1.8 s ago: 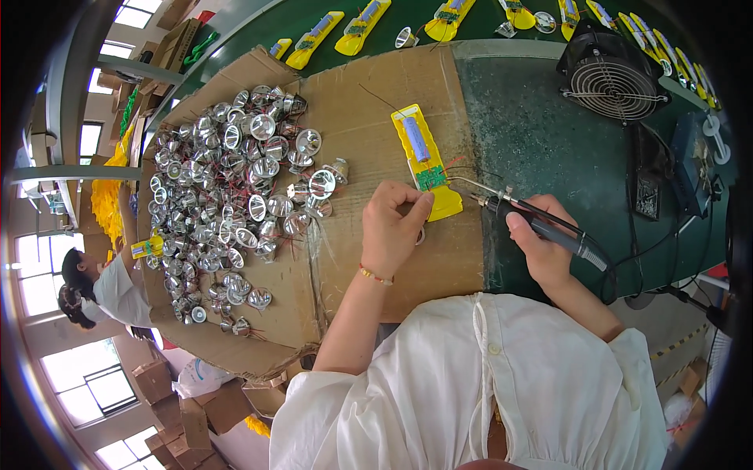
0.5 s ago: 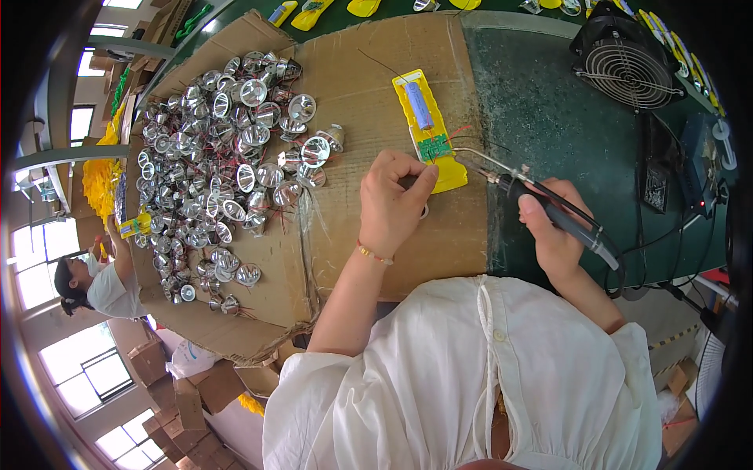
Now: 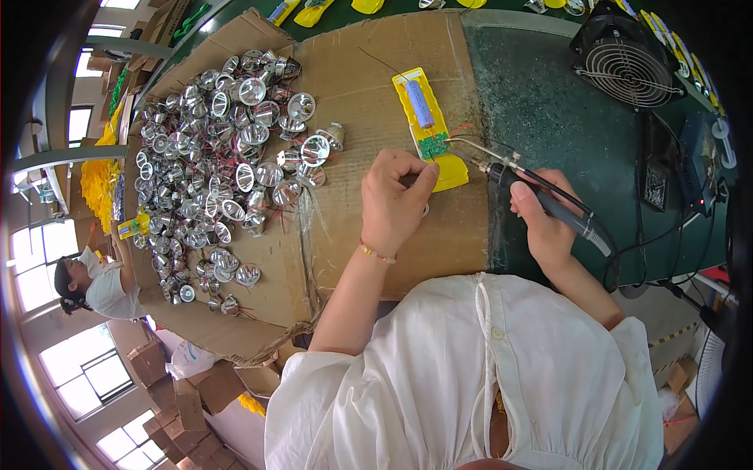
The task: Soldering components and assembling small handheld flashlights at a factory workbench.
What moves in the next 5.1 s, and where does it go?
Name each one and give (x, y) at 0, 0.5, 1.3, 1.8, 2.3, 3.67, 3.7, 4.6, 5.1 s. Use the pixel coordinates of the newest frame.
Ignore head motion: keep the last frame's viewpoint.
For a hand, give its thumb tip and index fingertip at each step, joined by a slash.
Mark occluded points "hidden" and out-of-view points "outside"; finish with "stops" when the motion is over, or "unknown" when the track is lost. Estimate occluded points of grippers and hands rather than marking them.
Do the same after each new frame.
soldering iron with solder feeder: (546, 202) (568, 215) (582, 213) (582, 207) (573, 214) (580, 198) (582, 202) (584, 197) (575, 207)
yellow flashlight housing with battery: (427, 128) (430, 128) (440, 126) (453, 113) outside outside outside outside hidden
yellow flashlight housing with battery: hidden hidden outside outside outside (447, 136) stops
silver reflector with wires: (424, 209) (424, 208) hidden hidden outside stops
silver reflector with wires: hidden hidden hidden hidden hidden (376, 151) (388, 164) (398, 212) (421, 221)
left hand: (432, 165)/(428, 170) (431, 165)/(425, 169) (403, 159)/(399, 152) (438, 155)/(411, 159) outside (363, 158)/(348, 131) (375, 172)/(369, 139) (401, 178)/(399, 174) (432, 172)/(427, 172)
right hand: (516, 185)/(522, 178) (544, 200)/(548, 188) (570, 198)/(570, 193) (566, 195)/(567, 190) (547, 200)/(554, 197) (555, 176)/(555, 175) (557, 177)/(556, 176) (557, 177)/(557, 175) (546, 191)/(549, 184)

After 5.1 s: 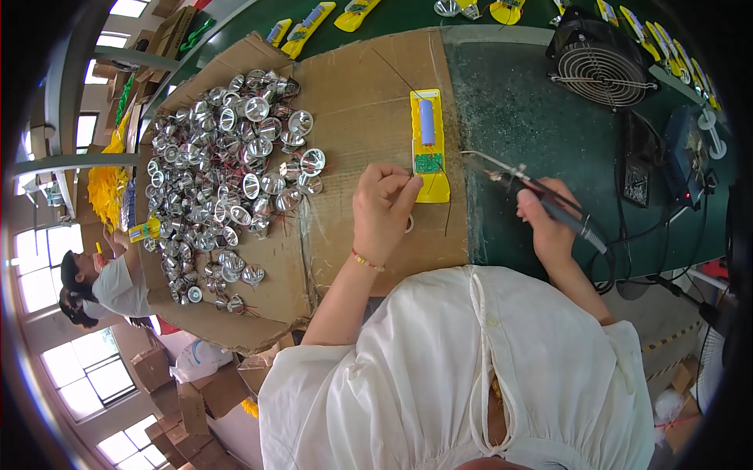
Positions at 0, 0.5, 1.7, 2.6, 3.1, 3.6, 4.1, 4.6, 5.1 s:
soldering iron with solder feeder: (549, 206) (528, 215) (533, 209) (522, 209) (551, 212) (562, 201) (557, 212) (565, 194) (564, 211)
yellow flashlight housing with battery: (428, 146) (428, 146) (428, 146) (428, 146) (428, 145) (432, 131) outside stops
yellow flashlight housing with battery: hidden hidden hidden hidden hidden outside outside (416, 155) (416, 155)
silver reflector with wires: (407, 223) (410, 225) (409, 218) (405, 219) (406, 219) (417, 204) (428, 7) stops
silver reflector with wires: hidden hidden hidden hidden hidden (301, 120) (301, 120) (301, 120) (337, 119)
left hand: (416, 179)/(412, 179) (425, 179)/(419, 182) (419, 177)/(420, 178) (426, 178)/(424, 187) (424, 180)/(423, 188) (413, 169)/(410, 174) (399, 19)/(380, 4) (380, 168)/(335, 144) (296, 115)/(302, 114)
right hand: (520, 192)/(524, 185) (495, 200)/(504, 198) (501, 195)/(508, 189) (489, 193)/(497, 190) (527, 199)/(533, 192) (547, 188)/(550, 185) (532, 197)/(540, 195) (548, 178)/(549, 177) (542, 194)/(545, 189)

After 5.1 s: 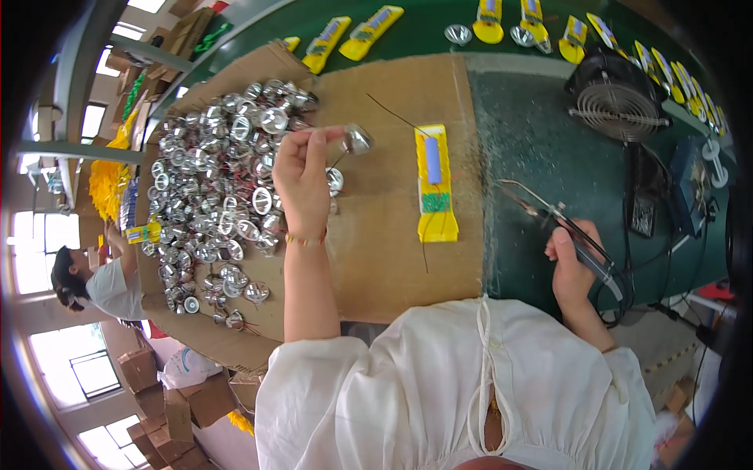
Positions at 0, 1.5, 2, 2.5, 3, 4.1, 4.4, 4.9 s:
soldering iron with solder feeder: (576, 244) (551, 247) (549, 251) (534, 242) (544, 239) (566, 239) (569, 226) (571, 242)
yellow flashlight housing with battery: (371, 32) (371, 32) (371, 32) (371, 32) (371, 32) (413, 46) (428, 175) (428, 175)
silver reflector with wires: (356, 140) (402, 258) (393, 248) hidden hidden (463, 44) stops
left hand: (316, 132)/(322, 132) (406, 213)/(402, 212) (407, 229)/(403, 223) (426, 216)/(423, 221) (428, 217)/(423, 225) (412, 74)/(406, 54) (381, 160)/(358, 143) (344, 158)/(348, 159)
right hand: (556, 228)/(558, 222) (524, 235)/(529, 229) (519, 238)/(524, 230) (502, 229)/(508, 225) (516, 225)/(520, 221) (543, 223)/(549, 220) (554, 212)/(555, 211) (543, 226)/(549, 220)

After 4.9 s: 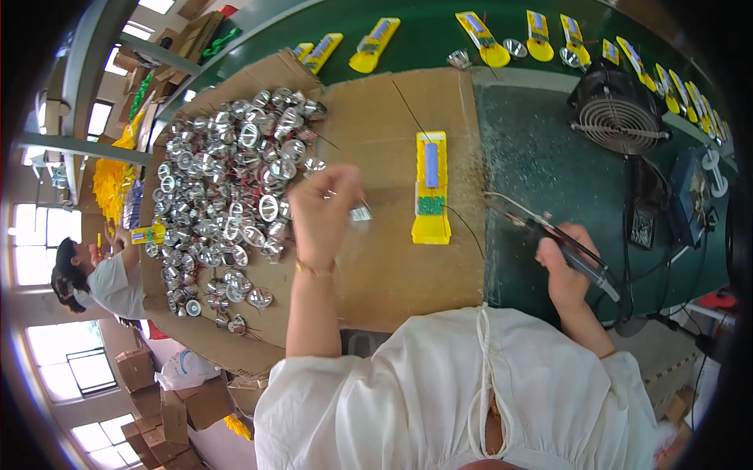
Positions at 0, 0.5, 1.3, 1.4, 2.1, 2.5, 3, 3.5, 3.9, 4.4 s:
soldering iron with solder feeder: (569, 254) (524, 255) (539, 256) (546, 256) (536, 257) (523, 246) (537, 248) (562, 257) stops
yellow flashlight housing with battery: (431, 188) (431, 188) (430, 189) (431, 190) (431, 190) (431, 190) (431, 190) (430, 187) (452, 108) (475, 36)
yellow flashlight housing with battery: (374, 43) (374, 43) (374, 43) (374, 43) (374, 43) (374, 43) (374, 43) (374, 43) (374, 43) (406, 35)
silver reflector with wires: (359, 213) (419, 269) (419, 267) (417, 268) (417, 268) (419, 265) (418, 266) (424, 268) (439, 172) (449, 61)
left hand: (348, 171)/(352, 171) (422, 225)/(418, 229) (419, 224)/(413, 227) (387, 237)/(380, 239) (416, 223)/(412, 228) (419, 221)/(414, 227) (419, 221)/(414, 228) (441, 216)/(410, 228) (447, 133)/(412, 144) (409, 63)/(385, 48)
right hand: (542, 239)/(548, 232) (492, 248)/(501, 237) (511, 245)/(517, 236) (517, 244)/(524, 235) (504, 245)/(512, 237) (492, 236)/(500, 229) (509, 237)/(515, 231) (539, 242)/(543, 237) (538, 247)/(545, 243) (534, 253)/(544, 248)

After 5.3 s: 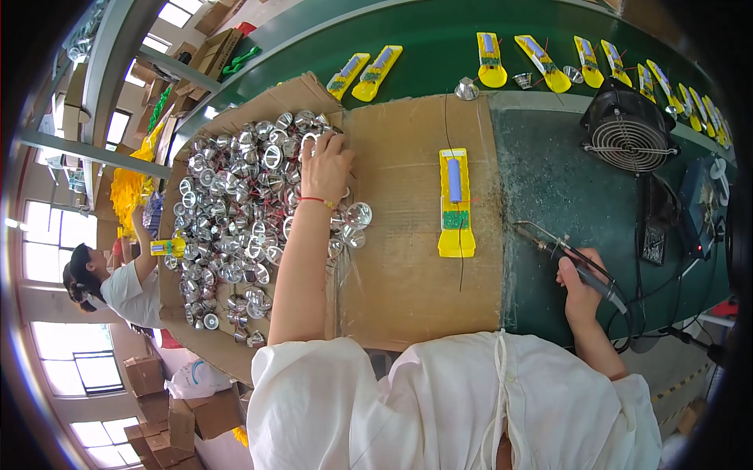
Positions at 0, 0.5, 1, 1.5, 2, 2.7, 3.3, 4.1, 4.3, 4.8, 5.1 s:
soldering iron with solder feeder: (582, 270) (584, 271) (545, 267) (536, 263) (562, 267) (568, 279) (563, 274) (547, 271) (545, 271) (552, 273) (545, 274)
yellow flashlight housing with battery: (455, 202) (455, 202) (455, 202) (455, 202) (454, 203) (440, 202) (456, 204) stops
silver reflector with wires: hidden (350, 161) (433, 273) (432, 274) (429, 275) (429, 285) (419, 269) (430, 262) stops
left hand: (343, 165)/(348, 157) (345, 154)/(344, 152) (444, 237)/(439, 243) (442, 235)/(437, 242) (441, 234)/(434, 242) (432, 273)/(423, 272) (424, 238)/(423, 238) (447, 246)/(440, 247) stops
right hand: (564, 256)/(568, 254) (562, 256)/(565, 252) (515, 257)/(525, 251) (507, 253)/(516, 247) (535, 255)/(542, 248) (543, 265)/(549, 258) (534, 261)/(542, 253) (519, 259)/(529, 252) (516, 260)/(526, 253) (524, 260)/(532, 255) (516, 261)/(524, 256)

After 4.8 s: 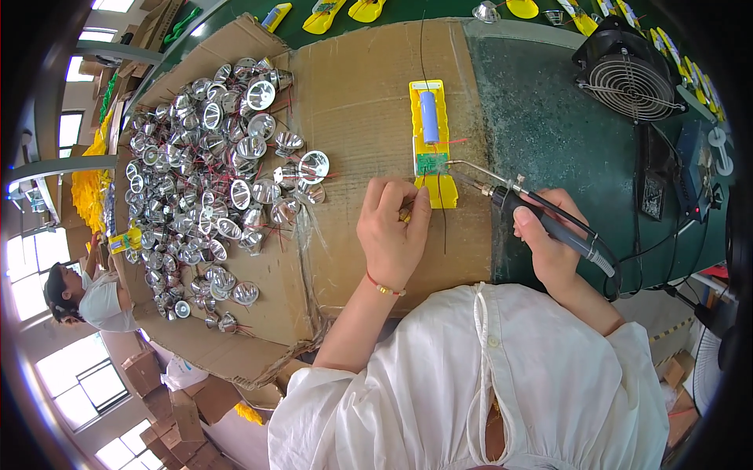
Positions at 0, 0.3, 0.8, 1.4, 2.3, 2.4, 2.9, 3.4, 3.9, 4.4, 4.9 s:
soldering iron with solder feeder: (551, 224) (542, 226) (541, 228) (547, 228) (590, 233) (583, 231) (588, 227) (585, 218) (580, 226) (558, 221) (565, 219)
yellow flashlight housing with battery: (431, 143) (431, 143) (431, 143) (431, 143) (453, 73) (467, 13) outside stops
yellow flashlight housing with battery: (367, 8) (367, 8) (367, 8) (367, 8) (367, 8) (367, 8) (420, 39) (448, 145) stops
silver reflector with wires: (405, 216) (405, 217) (406, 217) (406, 217) (450, 142) (447, 55) (448, 15) stops
silver reflector with wires: hidden hidden hidden hidden hidden hidden hidden (267, 84) (400, 238) (430, 229) (430, 229)
right hand: (517, 209)/(525, 202) (508, 211)/(517, 203) (507, 212)/(518, 204) (514, 214)/(522, 205) (563, 212)/(567, 207) (558, 212)/(564, 209) (561, 209)/(567, 203) (566, 200)/(568, 194) (550, 212)/(555, 201) (519, 204)/(527, 197) (528, 200)/(532, 193)

